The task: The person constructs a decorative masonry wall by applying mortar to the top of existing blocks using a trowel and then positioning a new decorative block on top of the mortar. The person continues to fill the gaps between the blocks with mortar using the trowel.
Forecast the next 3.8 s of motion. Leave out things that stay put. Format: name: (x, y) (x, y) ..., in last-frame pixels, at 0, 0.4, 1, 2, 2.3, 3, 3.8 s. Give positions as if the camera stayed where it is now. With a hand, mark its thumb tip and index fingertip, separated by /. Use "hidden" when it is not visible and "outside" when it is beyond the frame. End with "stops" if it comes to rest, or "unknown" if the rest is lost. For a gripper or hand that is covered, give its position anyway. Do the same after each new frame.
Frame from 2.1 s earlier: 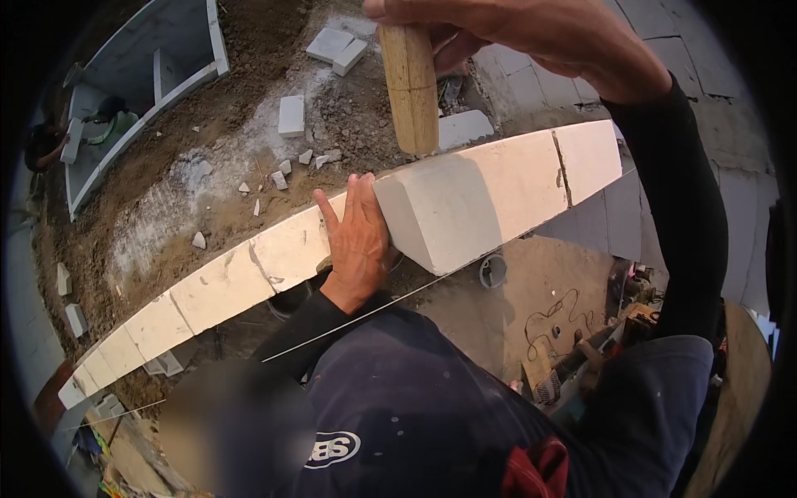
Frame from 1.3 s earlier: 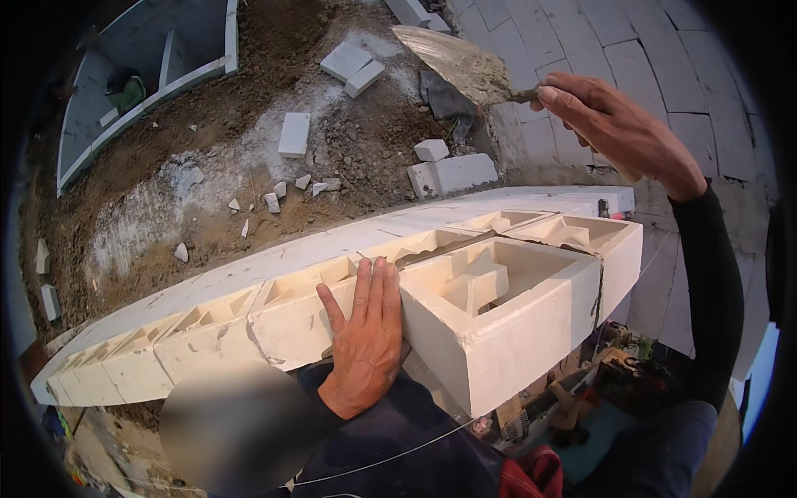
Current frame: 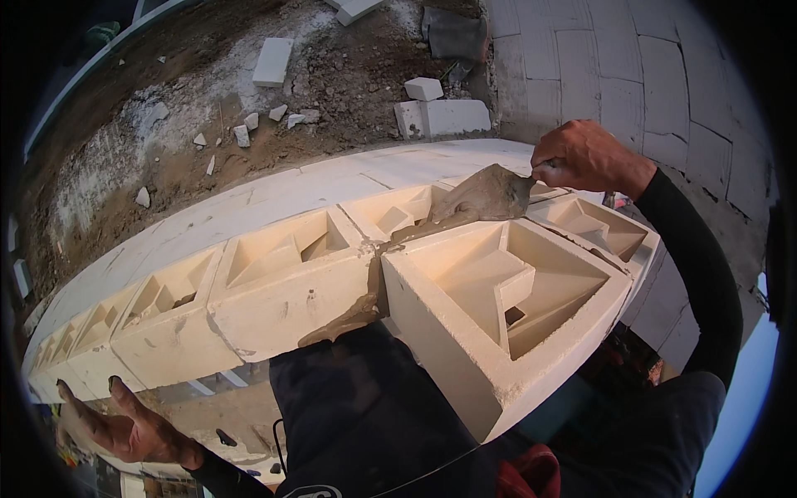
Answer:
metal trowel with wooden handle: (501, 194) (430, 208) (718, 291) (334, 321) (294, 272) (253, 310) (685, 392)
left hand: (113, 388)/(73, 383) (109, 390)/(71, 392) (94, 351)/(63, 341) (56, 358)/(35, 295) (58, 396)/(28, 335) unknown
right hand: (545, 168)/(546, 166) (481, 177)/(481, 164) (718, 336)/(711, 298) (359, 361)/(366, 352) (304, 300)/(318, 300) (280, 329)/(286, 328) (642, 411)/(646, 396)

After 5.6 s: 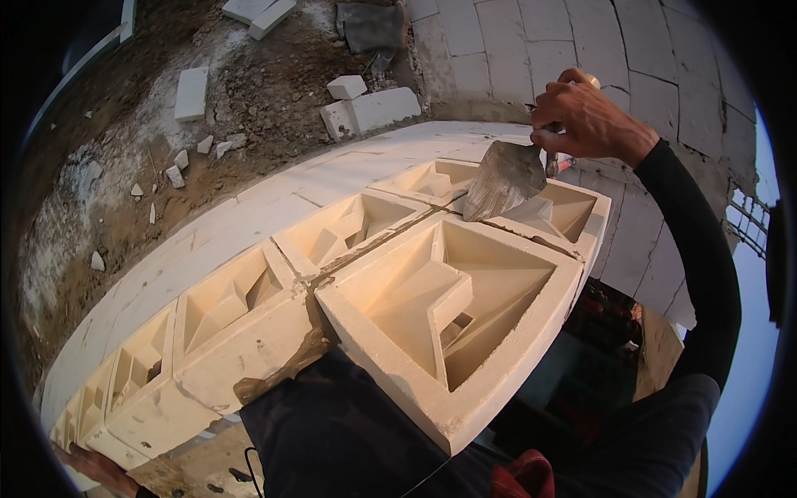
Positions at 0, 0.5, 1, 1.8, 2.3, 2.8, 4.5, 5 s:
metal trowel with wooden handle: (511, 177) (544, 189) (616, 215) (443, 375) (226, 384) (426, 395) (493, 196) (473, 206)
right hand: (539, 134)/(543, 132) (577, 146)/(580, 141) (664, 182)/(667, 182) (450, 394)/(457, 392) (262, 397)/(260, 390) (422, 389)/(429, 378) (532, 160)/(544, 162) (513, 174)/(530, 174)

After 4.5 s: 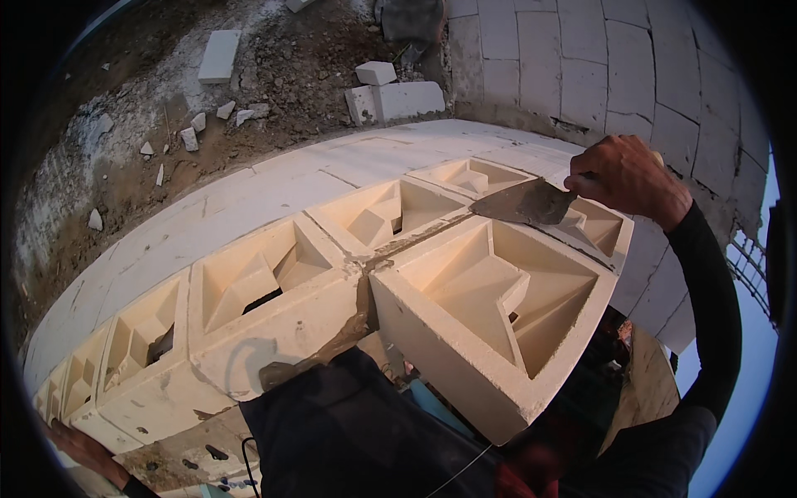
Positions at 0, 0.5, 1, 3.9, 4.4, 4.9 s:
metal trowel with wooden handle: (533, 203) (517, 209) (507, 212) (549, 195) (529, 207) (452, 235)
right hand: (575, 176)/(583, 179) (561, 186)/(575, 189) (553, 195)/(566, 190) (591, 183)/(599, 182) (574, 191)/(583, 191) (518, 203)/(530, 195)

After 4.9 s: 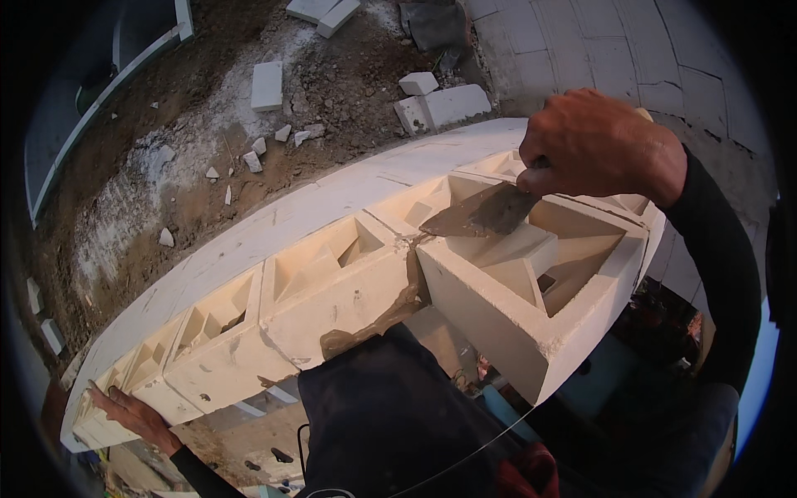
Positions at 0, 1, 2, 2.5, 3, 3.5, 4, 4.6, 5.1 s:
metal trowel with wooden handle: (489, 210) (628, 274) (768, 272) (742, 289) (711, 298) (734, 250) (618, 49) (470, 75) (508, 60)
left hand: (110, 389)/(87, 380) (139, 306)/(83, 289) (396, 282)/(393, 235) (406, 278)/(397, 237) (407, 273)/(396, 213) (383, 276)/(385, 225) (408, 289)/(418, 236) (411, 298)/(420, 249) (420, 292)/(417, 242)
right hand: (542, 172)/(554, 164) (632, 323)/(635, 320) (704, 312)/(704, 263) (690, 332)/(699, 285) (684, 330)/(693, 289) (700, 293)/(709, 244) (623, 94)/(606, 76) (490, 113)/(485, 107) (529, 103)/(527, 92)

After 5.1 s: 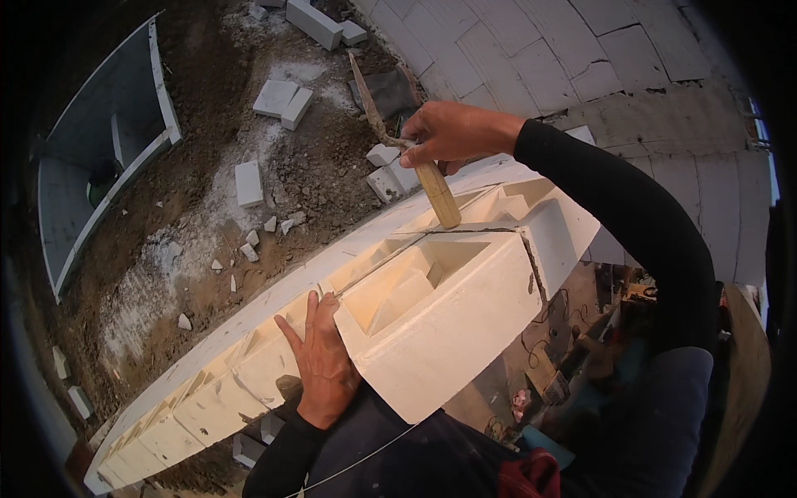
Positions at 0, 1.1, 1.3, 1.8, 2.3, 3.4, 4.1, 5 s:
metal trowel with wooden handle: (381, 129) (380, 123) (385, 149) (376, 150) (565, 8) (514, 321) (362, 290) (401, 332)
left hand: (360, 344)/(336, 302) (345, 350)/(341, 307) (346, 349)/(342, 308) (344, 350)/(340, 306) (346, 330)/(334, 292) (350, 337)/(337, 302) (299, 334)/(321, 332) (328, 329)/(322, 307)
right hand: (404, 160)/(414, 148) (389, 153)/(401, 143) (397, 168)/(411, 164) (389, 165)/(405, 158) (570, 36)/(556, 23) (496, 316)/(487, 309) (358, 327)/(360, 327) (422, 356)/(418, 352)

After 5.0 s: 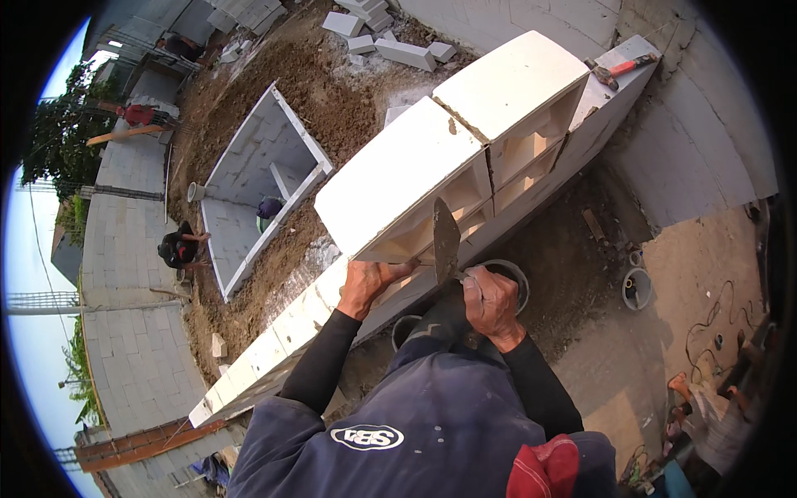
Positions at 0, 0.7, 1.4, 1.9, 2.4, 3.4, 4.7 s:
metal trowel with wooden handle: (446, 249) (515, 310) (398, 314) (411, 281) (392, 293) (407, 323) (406, 336)
left hand: (409, 267)/(402, 246) (377, 302)/(324, 253) (326, 317)/(291, 292) (324, 317)/(290, 291) (323, 315)/(291, 290) (323, 320)/(295, 298) (299, 311)/(280, 288)
right hand: (470, 276)/(471, 276) (519, 355)/(527, 349) (422, 360)/(429, 338) (416, 332)/(430, 323) (405, 336)/(417, 321) (440, 367)/(448, 348) (431, 368)/(410, 369)

